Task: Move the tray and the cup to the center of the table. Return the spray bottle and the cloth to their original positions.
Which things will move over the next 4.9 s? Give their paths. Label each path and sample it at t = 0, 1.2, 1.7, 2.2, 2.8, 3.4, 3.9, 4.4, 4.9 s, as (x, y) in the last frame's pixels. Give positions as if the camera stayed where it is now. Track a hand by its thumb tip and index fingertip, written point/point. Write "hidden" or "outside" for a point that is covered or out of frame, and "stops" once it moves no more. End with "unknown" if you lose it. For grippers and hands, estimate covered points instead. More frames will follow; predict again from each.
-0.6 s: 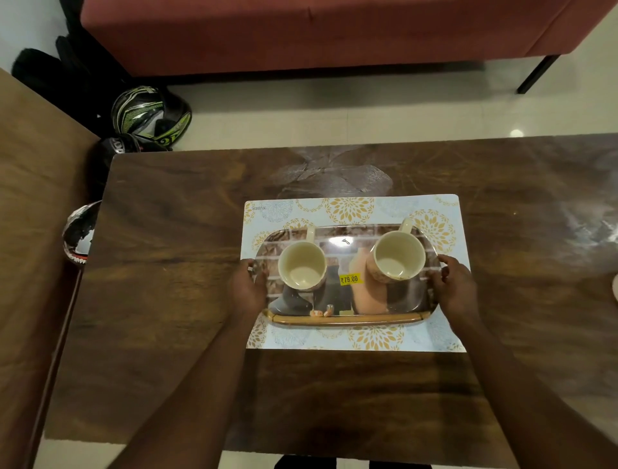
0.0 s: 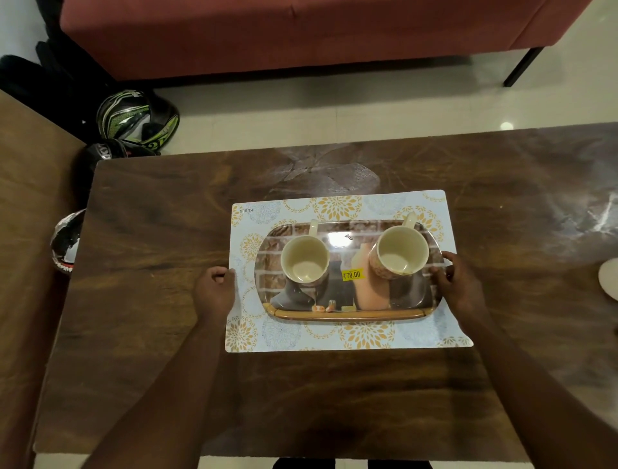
cream floral mug: (400, 252) (400, 252) (389, 254) (389, 260) (387, 260) (387, 260) (387, 260) (387, 260) hidden
white spray bottle with blue nozzle: (609, 278) (609, 278) (609, 278) (609, 278) (609, 278) (609, 278) (599, 261) outside outside
checkered cloth: hidden hidden hidden outside outside outside (604, 355) outside outside
left hand: (230, 271)/(225, 274) (278, 228)/(266, 217) (328, 266)/(316, 234) (325, 264)/(313, 233) (394, 252)/(388, 205) outside outside outside outside
right hand: (436, 266)/(437, 252) (415, 225)/(421, 205) (370, 270)/(368, 240) (372, 282)/(360, 251) (420, 282)/(431, 242) outside outside outside outside

